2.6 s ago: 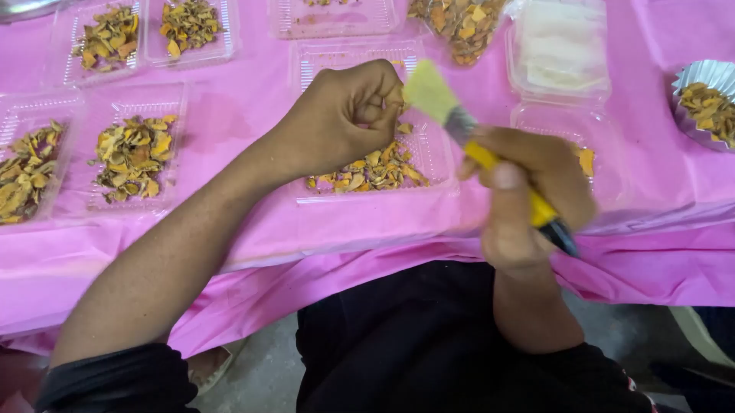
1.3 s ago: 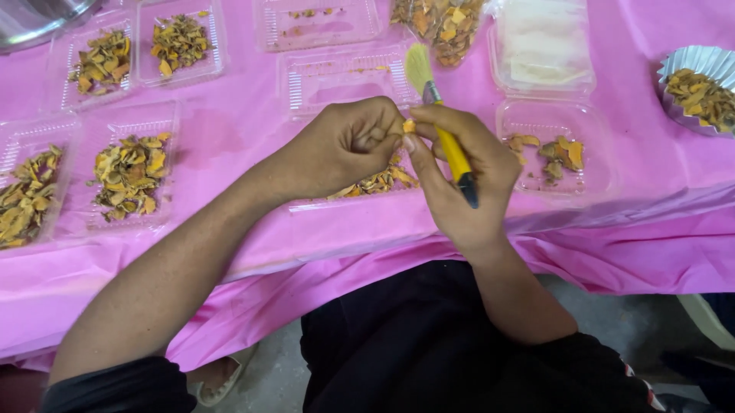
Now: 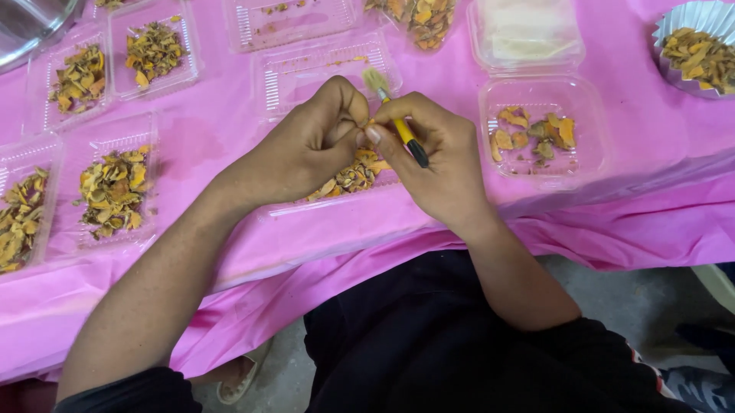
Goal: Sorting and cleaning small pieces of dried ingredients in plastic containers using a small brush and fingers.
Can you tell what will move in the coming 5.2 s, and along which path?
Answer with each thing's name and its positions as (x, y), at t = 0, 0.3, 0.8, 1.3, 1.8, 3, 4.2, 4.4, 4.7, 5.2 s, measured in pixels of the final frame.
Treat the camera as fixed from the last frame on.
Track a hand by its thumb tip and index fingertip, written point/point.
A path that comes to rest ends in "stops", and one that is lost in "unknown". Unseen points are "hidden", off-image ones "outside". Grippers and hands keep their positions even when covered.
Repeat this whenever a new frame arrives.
yellow-handled brush: (397, 119) (410, 116) (445, 164) (454, 145) (425, 165) (441, 207) (416, 127) (507, 94) (625, 67) (452, 113)
dried orange slice: (370, 123) (374, 125) (348, 105) (360, 102) (358, 95) (362, 107) (381, 141) hidden hidden hidden
left hand: (367, 130)/(359, 132) (366, 138)/(355, 143) (344, 112)/(331, 121) (348, 132)/(332, 131) (347, 127)/(333, 128) (355, 119)/(342, 128) (373, 144)/(360, 159) (367, 142)/(363, 143) (364, 152)/(349, 167) (369, 139)/(360, 141)
right hand: (370, 130)/(372, 128) (381, 120)/(384, 125) (462, 181)/(433, 147) (474, 147)/(455, 133) (446, 149)/(417, 155) (492, 190)/(486, 141) (372, 153)/(383, 127) (471, 107)/(468, 105) (591, 45)/(575, 40) (403, 133)/(403, 120)

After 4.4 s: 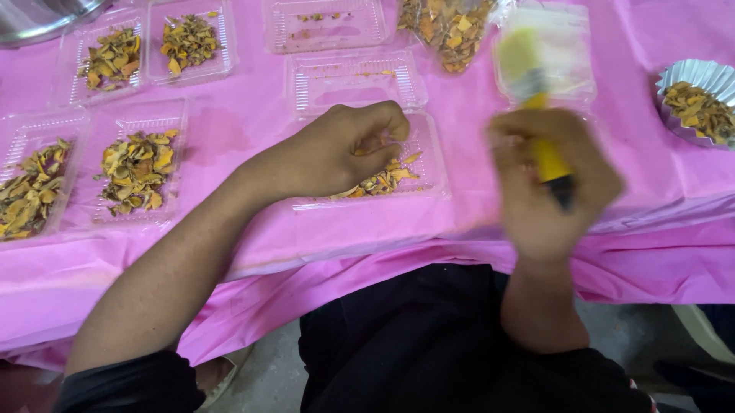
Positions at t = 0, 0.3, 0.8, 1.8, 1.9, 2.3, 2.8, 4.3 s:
yellow-handled brush: (540, 120) (646, 109) (485, 132) (498, 156) (457, 164) (461, 174) (489, 112) (489, 176)
dried orange slice: hidden hidden hidden (397, 118) (396, 115) (392, 103) (407, 131) (394, 120)
left hand: (397, 151)/(393, 152) (390, 161)/(373, 174) (399, 149)/(393, 150) (386, 134)/(373, 136) (382, 133)/(378, 133) (378, 128)/(366, 129) (399, 143)/(385, 150) (391, 117)/(379, 132)
right hand: (504, 129)/(503, 127) (620, 86)/(602, 81) (436, 146)/(439, 134) (538, 178)/(521, 143) (488, 179)/(468, 155) (478, 177)/(460, 170) (480, 149)/(462, 129) (505, 179)/(477, 167)

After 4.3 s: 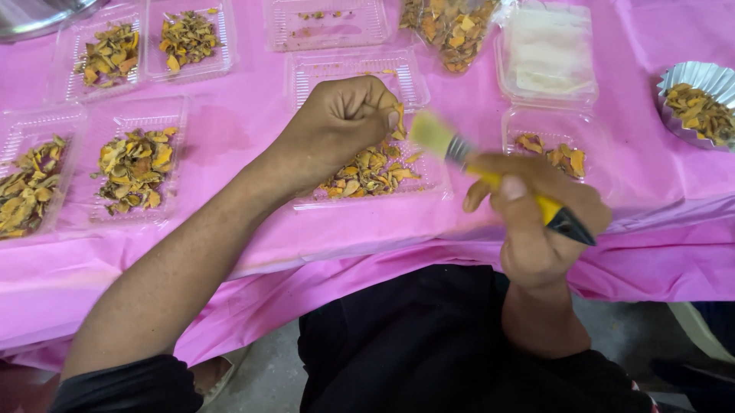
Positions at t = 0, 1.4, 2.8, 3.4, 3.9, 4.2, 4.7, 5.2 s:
yellow-handled brush: (494, 176) (462, 143) (467, 170) (460, 190) (451, 131) (461, 140) (518, 141) (484, 185)
dried orange slice: (399, 118) (424, 149) (395, 96) (394, 97) (425, 133) (428, 136) (408, 127) (395, 112)
left hand: (395, 115)/(383, 130) (412, 150)/(398, 158) (383, 104)/(373, 122) (385, 104)/(366, 122) (415, 143)/(410, 158) (420, 144)/(418, 157) (395, 155)/(383, 149) (396, 144)/(373, 137)
right hand: (510, 178)/(481, 166) (426, 159)/(435, 142) (487, 177)/(466, 153) (474, 188)/(453, 175) (415, 152)/(431, 127) (424, 148)/(435, 135) (536, 157)/(509, 141) (508, 204)/(490, 169)

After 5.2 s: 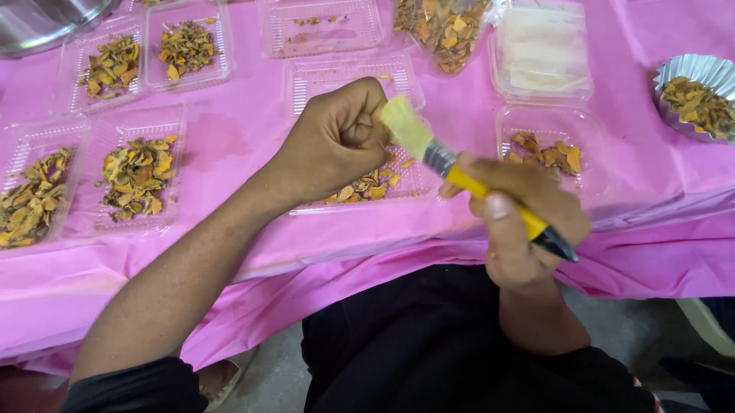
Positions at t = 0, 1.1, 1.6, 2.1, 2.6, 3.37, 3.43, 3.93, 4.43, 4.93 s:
yellow-handled brush: (471, 181) (458, 155) (607, 107) (463, 147) (446, 156) (459, 160) (462, 161) (462, 149) (511, 185) (511, 189)
dried orange slice: (382, 112) (417, 149) hidden hidden hidden hidden hidden hidden hidden hidden
dried orange slice: hidden hidden hidden hidden hidden (412, 178) (413, 180) (416, 162) (405, 143) (398, 143)
left hand: (385, 144)/(361, 138) (404, 161)/(417, 163) (375, 190)/(363, 198) (383, 195)/(367, 199) (376, 181)/(365, 190) (405, 178)/(392, 188) (405, 179)/(392, 190) (410, 169)/(398, 179) (395, 143)/(375, 159) (391, 143)/(378, 157)
right hand: (495, 199)/(476, 166) (413, 163)/(430, 141) (566, 94)/(577, 90) (440, 156)/(439, 151) (423, 163)/(421, 158) (417, 171)/(428, 162) (417, 171)/(429, 164) (427, 153)/(436, 151) (525, 182)/(516, 191) (520, 203)/(507, 171)

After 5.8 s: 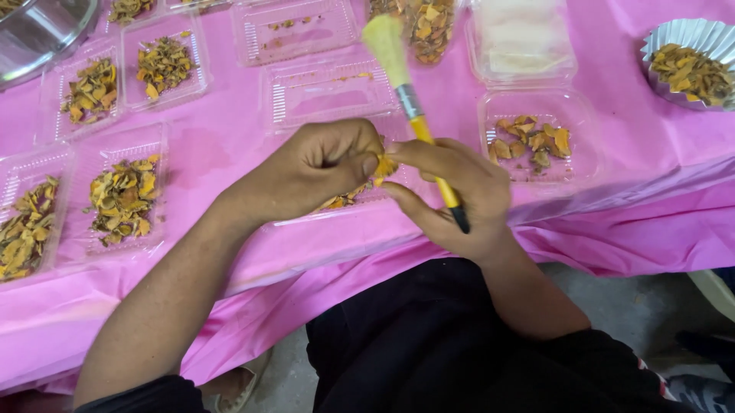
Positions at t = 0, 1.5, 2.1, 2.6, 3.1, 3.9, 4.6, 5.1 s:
yellow-handled brush: (421, 131) (509, 164) (495, 151) (430, 157) (488, 126) (431, 124) (422, 136) (447, 152)
dried orange slice: (385, 168) (378, 135) (375, 121) (354, 97) (443, 128) hidden hidden hidden
dried orange slice: hidden hidden hidden hidden hidden hidden (384, 141) (359, 125)
left hand: (375, 159)/(365, 175) (368, 145)/(346, 149) (348, 128)/(351, 128) (350, 104)/(340, 115) (375, 148)/(371, 148) (383, 157)/(387, 150) (381, 154)/(374, 161) (358, 137)/(347, 136)
right hand: (388, 182)/(398, 153) (530, 183)/(501, 163) (518, 181)/(493, 140) (439, 166)/(422, 143) (451, 128)/(458, 114) (406, 139)/(399, 128) (387, 140)/(388, 134) (458, 153)/(438, 133)

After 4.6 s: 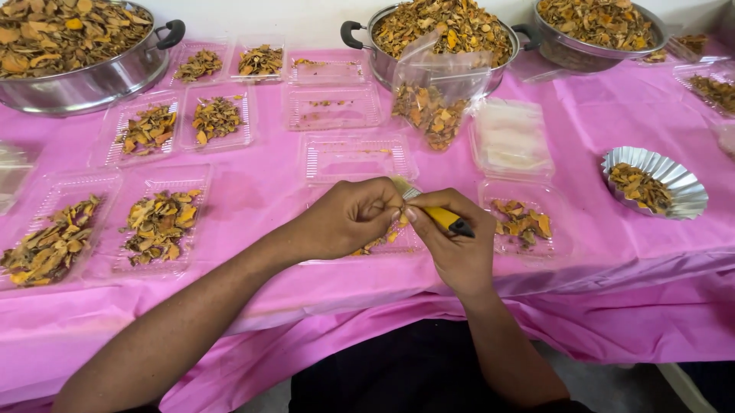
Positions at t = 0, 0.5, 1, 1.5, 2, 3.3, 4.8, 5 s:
yellow-handled brush: (434, 210) (454, 225) (428, 238) (446, 238) (473, 204) (469, 214) (433, 217) (431, 216)
dried orange slice: (403, 210) (381, 195) (379, 186) (381, 190) (442, 204) hidden hidden hidden
left hand: (398, 219)/(393, 224) (378, 204)/(370, 202) (375, 196)/(369, 200) (375, 199)/(370, 200) (390, 210)/(382, 213) (339, 223)/(330, 219) (376, 220)/(381, 216) (387, 222)/(395, 221)
right hand: (406, 209)/(408, 205) (462, 226)/(447, 209) (427, 239)/(421, 228) (441, 237)/(425, 228) (445, 206)/(446, 199) (460, 213)/(440, 213) (410, 225)/(405, 209) (409, 224)/(404, 215)

